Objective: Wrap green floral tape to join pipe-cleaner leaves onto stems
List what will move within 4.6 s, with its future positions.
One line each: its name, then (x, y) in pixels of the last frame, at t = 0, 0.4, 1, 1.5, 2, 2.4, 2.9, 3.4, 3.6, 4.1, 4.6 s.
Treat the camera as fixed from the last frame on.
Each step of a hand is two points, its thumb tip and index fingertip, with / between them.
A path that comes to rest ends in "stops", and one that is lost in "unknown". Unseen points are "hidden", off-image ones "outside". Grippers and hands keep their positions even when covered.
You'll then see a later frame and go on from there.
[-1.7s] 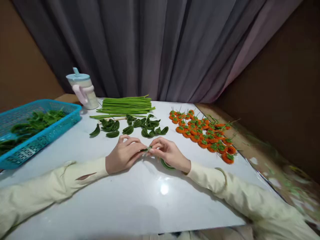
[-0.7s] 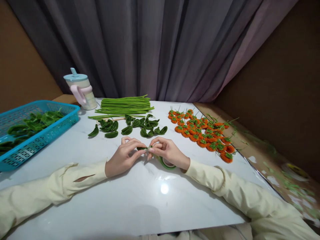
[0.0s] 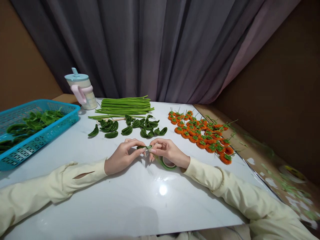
green pipe-cleaner leaf: (142, 148) (141, 149) (142, 154) (138, 158) (141, 157) (143, 155) (135, 169) (136, 164) (140, 162) hidden hidden
left hand: (145, 149)/(146, 150) (146, 151)/(146, 151) (146, 153)/(147, 155) (145, 154)/(145, 157) (148, 151)/(149, 156) (145, 159)/(148, 156) (143, 161)/(144, 164) (145, 165)/(144, 168) (145, 152)/(142, 161) (144, 158)/(154, 159) (141, 152)/(148, 154)
right hand: (151, 151)/(151, 149) (151, 151)/(152, 151) (149, 155)/(152, 157) (152, 156)/(149, 158) (154, 154)/(149, 156) (152, 155)/(148, 157) (151, 161)/(147, 163) (151, 165)/(145, 165) (152, 159)/(147, 161) (149, 154)/(149, 158) (149, 155)/(149, 156)

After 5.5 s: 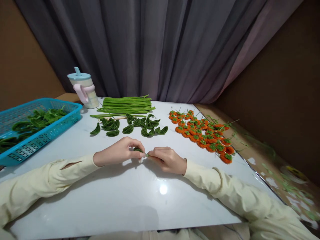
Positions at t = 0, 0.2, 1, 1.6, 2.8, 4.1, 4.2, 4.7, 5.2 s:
green pipe-cleaner leaf: (138, 151) (136, 158) (138, 151) (139, 147) hidden (146, 142) (146, 143) (142, 148) (144, 145)
left hand: (147, 155)/(145, 159) (145, 155)/(143, 162) (142, 150)/(145, 153) (148, 146)/(148, 146) (143, 135)/(152, 140) (155, 141)/(153, 139) (154, 141)/(153, 140) (149, 144)/(150, 147) (154, 141)/(152, 144)
right hand: (151, 157)/(149, 159) (152, 159)/(149, 161) (149, 156)/(147, 157) (152, 147)/(150, 151) (153, 140)/(153, 144) (154, 144)/(151, 147) (155, 142)/(153, 145) (152, 146)/(150, 149) (154, 144)/(153, 148)

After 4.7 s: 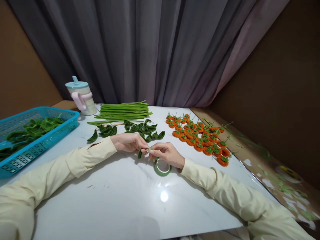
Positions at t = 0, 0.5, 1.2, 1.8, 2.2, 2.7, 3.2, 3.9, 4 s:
green floral tape roll: (162, 166) (163, 165) (162, 167) (162, 169) (162, 169) (164, 169) (169, 173) (172, 172) (172, 172)
green pipe-cleaner leaf: (140, 154) (141, 150) (138, 152) (140, 158) (139, 156) (139, 159) (142, 168) (144, 166) (144, 166)
left hand: (147, 150)/(147, 152) (152, 146)/(150, 150) (150, 149)/(148, 155) (152, 158)/(145, 162) (151, 155)/(141, 159) (152, 155)/(142, 160) (155, 164)/(150, 171) (156, 156)/(151, 165) (156, 157)/(150, 166)
right hand: (150, 152)/(148, 155) (151, 150)/(150, 153) (151, 152)/(150, 154) (149, 157)/(148, 160) (150, 157)/(148, 158) (151, 157)/(150, 160) (155, 167)/(155, 167) (157, 159)/(156, 163) (157, 160)/(156, 165)

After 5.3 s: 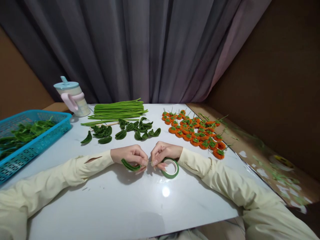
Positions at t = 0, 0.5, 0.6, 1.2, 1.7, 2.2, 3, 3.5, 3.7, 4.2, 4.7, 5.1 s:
green floral tape roll: (170, 168) (170, 166) (169, 167) (165, 166) (165, 165) (160, 165) (160, 162) (160, 162) (160, 162) (158, 169) (146, 175) (142, 171)
green pipe-cleaner leaf: (130, 166) (121, 180) (134, 158) (151, 147) (151, 148) (149, 141) (142, 111) (149, 117) (152, 119) stops
left hand: (150, 165)/(139, 172) (147, 174)/(132, 187) (148, 150)/(144, 160) (145, 140)/(146, 137) (145, 139)/(142, 143) (148, 139)/(144, 144) (143, 110)/(143, 108) (151, 118)/(157, 113) (152, 141)/(158, 133) (164, 150)/(163, 148) (166, 153)/(164, 155) (163, 154)/(161, 158)
right hand: (154, 164)/(155, 168) (153, 159)/(151, 162) (153, 158)/(142, 156) (150, 149)/(146, 155) (146, 148)/(148, 156) (149, 145)/(152, 155) (151, 145)/(152, 136) (164, 143)/(160, 139) (164, 147)/(159, 145) (165, 151)/(162, 145) (167, 149)/(164, 142) (167, 151)/(166, 142)

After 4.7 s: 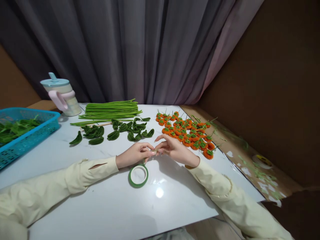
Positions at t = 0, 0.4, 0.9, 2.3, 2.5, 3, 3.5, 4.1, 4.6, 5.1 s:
green floral tape roll: (138, 176) (134, 172) (132, 174) (132, 176) (132, 176) (132, 176) (132, 176) (132, 176) (132, 181) (133, 182)
small scrap of green tape: hidden hidden hidden hidden hidden hidden hidden hidden (199, 148) (247, 165)
left hand: (158, 153)/(157, 155) (156, 155)/(154, 159) (156, 156)/(155, 161) (151, 157)/(148, 164) (152, 158)/(151, 164) (153, 159)/(154, 164) (151, 159)/(151, 165) (153, 159)/(152, 166) (156, 160)/(157, 167) (156, 156)/(161, 159)
right hand: (159, 150)/(156, 143) (160, 151)/(158, 143) (158, 151)/(154, 149) (157, 159)/(157, 160) (162, 158)/(154, 158) (159, 157)/(154, 162) (156, 163)/(156, 163) (160, 158)/(156, 158) (203, 148)/(201, 149) (253, 163)/(253, 167)

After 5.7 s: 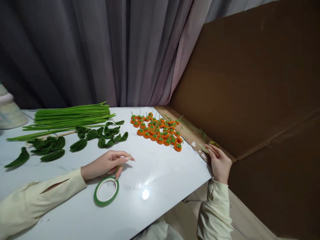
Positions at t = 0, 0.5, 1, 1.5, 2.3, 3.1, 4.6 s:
green floral tape roll: (106, 191) (107, 191) (109, 188) (115, 169) (105, 170) (125, 158) (122, 156)
small scrap of green tape: (205, 150) (211, 146) hidden hidden hidden hidden hidden
left hand: (131, 158)/(134, 162) (131, 158)/(133, 163) (129, 147)/(132, 158) (126, 139)/(131, 145) (110, 140)/(115, 142) (122, 140)/(120, 145) (58, 150)/(60, 145)

